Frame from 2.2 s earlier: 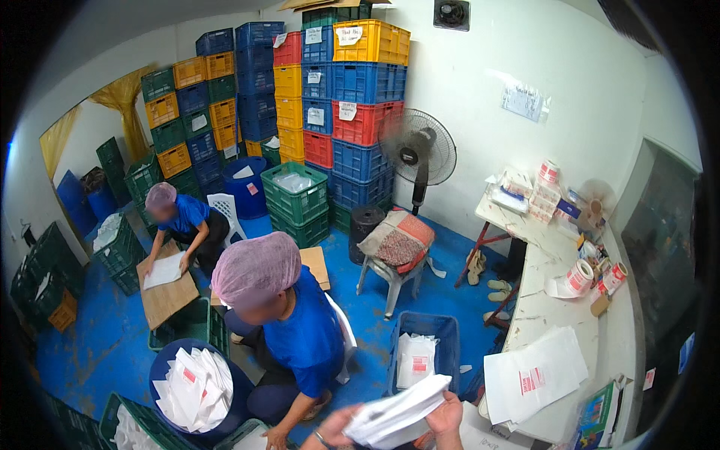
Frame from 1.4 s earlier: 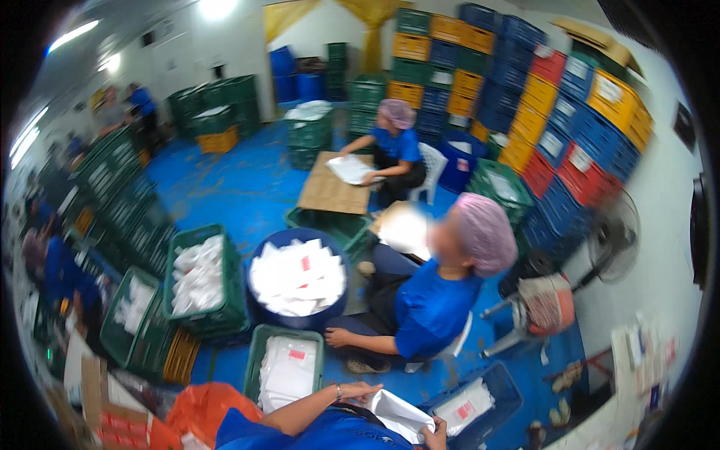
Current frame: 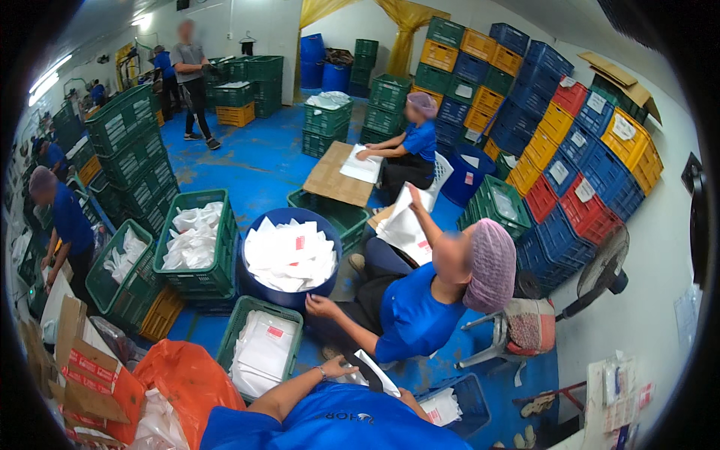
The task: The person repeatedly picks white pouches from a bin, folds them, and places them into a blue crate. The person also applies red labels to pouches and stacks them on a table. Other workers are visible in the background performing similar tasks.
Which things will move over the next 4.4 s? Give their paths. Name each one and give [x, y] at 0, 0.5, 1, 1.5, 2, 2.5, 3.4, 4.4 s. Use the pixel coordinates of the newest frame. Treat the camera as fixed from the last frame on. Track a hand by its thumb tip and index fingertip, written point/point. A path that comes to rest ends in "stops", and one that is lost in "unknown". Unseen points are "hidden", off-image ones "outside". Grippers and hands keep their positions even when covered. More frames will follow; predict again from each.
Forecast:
white pouch with red label: [377, 375] [404, 387] [389, 391] [381, 385] [395, 379] [433, 428] [433, 375] [504, 335]
left hand: [358, 369]/[344, 355] [383, 387]/[379, 375] [371, 374]/[368, 362] [359, 366]/[358, 364] [380, 347]/[387, 339] [426, 393]/[432, 410] [466, 308]/[492, 323] [454, 327]/[452, 305]
right hand: [388, 397]/[391, 393] [418, 405]/[424, 402] [424, 412]/[428, 407] [417, 402]/[419, 400] [414, 406]/[409, 398] outside/[494, 440] outside/[437, 426] [495, 411]/[513, 423]

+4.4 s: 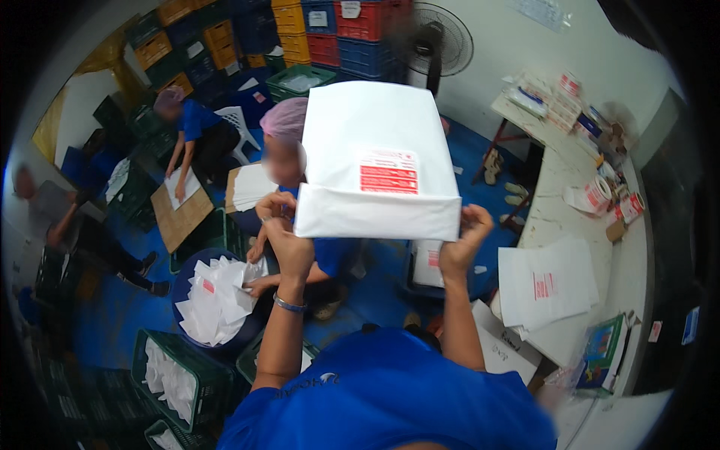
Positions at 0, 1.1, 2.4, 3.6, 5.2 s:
white pouch with red label: [377, 163] [351, 337] [280, 369] hidden hidden
left hand: [316, 210]/[293, 201] [319, 348]/[327, 349] unknown
right hand: [442, 218]/[469, 208] [366, 322]/[360, 318] [397, 309]/[403, 309] [525, 250]/[536, 242] [502, 303]/[510, 293]

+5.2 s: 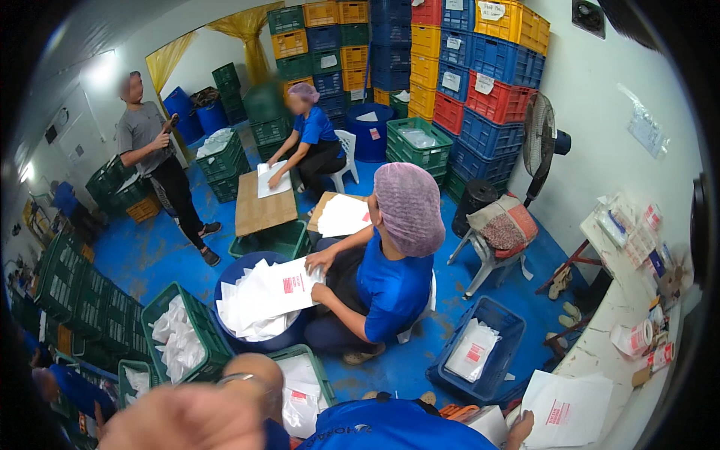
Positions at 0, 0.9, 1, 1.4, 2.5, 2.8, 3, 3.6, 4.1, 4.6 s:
white pouch with red label: [566, 409] [595, 393] [569, 384] [445, 364] [387, 360] [346, 364] [362, 376] [368, 381] [376, 374] [396, 357]
right hand: [516, 416]/[527, 410] [569, 405]/[574, 402] [548, 401]/[552, 393] [445, 395]/[449, 397] [435, 350]/[419, 337] [401, 368]/[374, 367] [410, 363]/[395, 359] [407, 390]/[414, 378] [403, 376]/[396, 370] [454, 375]/[426, 362]

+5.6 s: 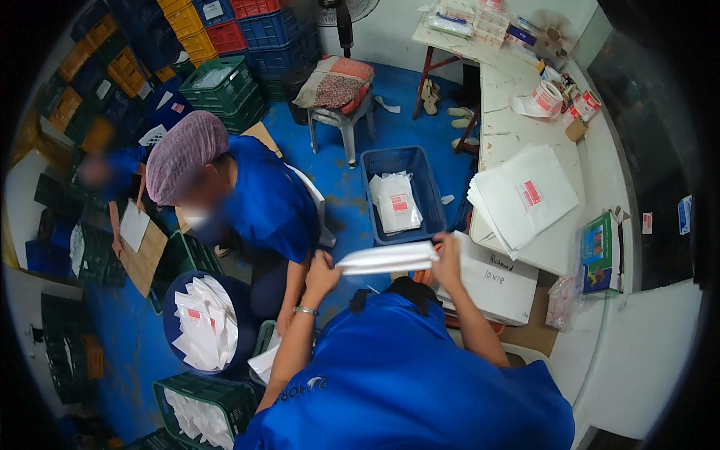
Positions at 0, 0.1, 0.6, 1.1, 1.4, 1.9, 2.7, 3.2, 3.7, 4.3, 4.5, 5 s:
white pouch with red label: [386, 260] [383, 285] [374, 261] [315, 333] [272, 356] [296, 363] [301, 359] stops
left hand: [338, 268]/[330, 261] [340, 287]/[333, 280] [318, 283]/[312, 281] [290, 352]/[290, 344] [280, 381]/[272, 376] [325, 385]/[320, 383] [353, 308]/[349, 307] [354, 310]/[344, 307] [352, 320]/[343, 317] [380, 303]/[373, 297] [426, 239]/[419, 225] [482, 180]/[467, 173]
right hand: [431, 257]/[438, 241] [427, 276]/[429, 261] [437, 272]/[437, 256] [370, 285]/[368, 283] [378, 289]/[379, 286] [395, 284]/[395, 283] [376, 264]/[373, 259] [503, 194]/[513, 180] [496, 215]/[508, 201] [507, 214]/[520, 204] [547, 222]/[543, 218] [529, 214]/[542, 215]

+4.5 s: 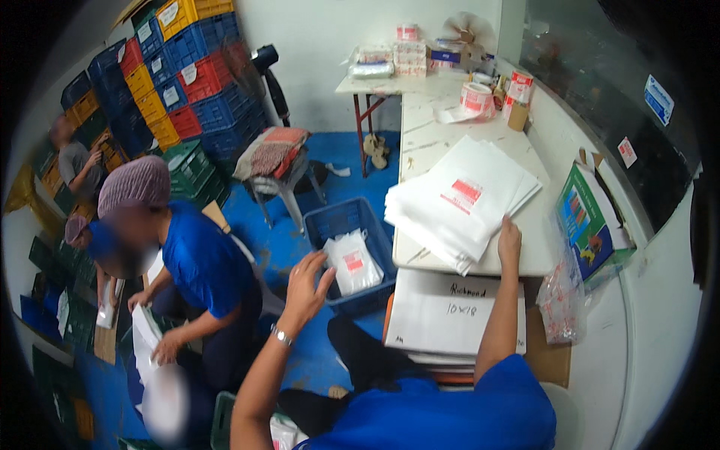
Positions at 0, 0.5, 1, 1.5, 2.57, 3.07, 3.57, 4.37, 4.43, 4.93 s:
stack of white pouches: [461, 200] [463, 197] [442, 188] stops
white pouch with red label: [466, 196] [464, 195] [444, 187] [444, 182] [448, 197] [443, 193] [446, 189] [318, 365] [319, 362] [323, 358]
left hand: [332, 273]/[325, 259] [410, 199]/[394, 198] [409, 214]/[389, 219] [414, 201]/[399, 213] [422, 208]/[407, 210] [434, 242]/[428, 204] [431, 247]/[432, 240] [320, 405]/[315, 405] [316, 409]/[312, 407] [312, 403]/[307, 393]
right hand: [504, 218]/[502, 217] [484, 221]/[502, 217] [476, 199]/[484, 185] [403, 187]/[416, 188] [465, 189]/[468, 184] [462, 210]/[460, 190] [473, 261]/[469, 252] [350, 358]/[345, 360] [350, 352]/[345, 354] [334, 325]/[325, 319]

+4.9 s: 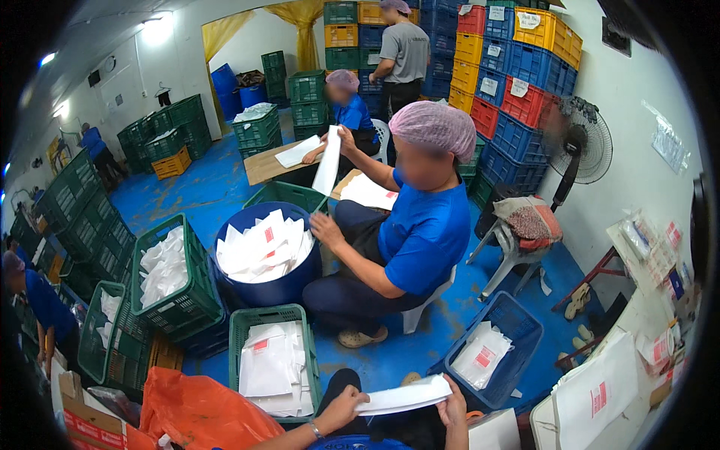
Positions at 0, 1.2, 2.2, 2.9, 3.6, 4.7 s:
white pouch with red label: [405, 396] [410, 359] [373, 390] [369, 364] [354, 374] [273, 359]
left hand: [354, 405]/[362, 398] [376, 346]/[375, 330] [352, 369]/[367, 369] [321, 325]/[344, 328] [304, 385]/[304, 374] [369, 384]/[366, 371]
right hand: [442, 390]/[442, 378] [443, 376]/[451, 357] [426, 385]/[411, 377] [433, 381]/[420, 367] [385, 409]/[395, 390] [589, 407]/[591, 400]

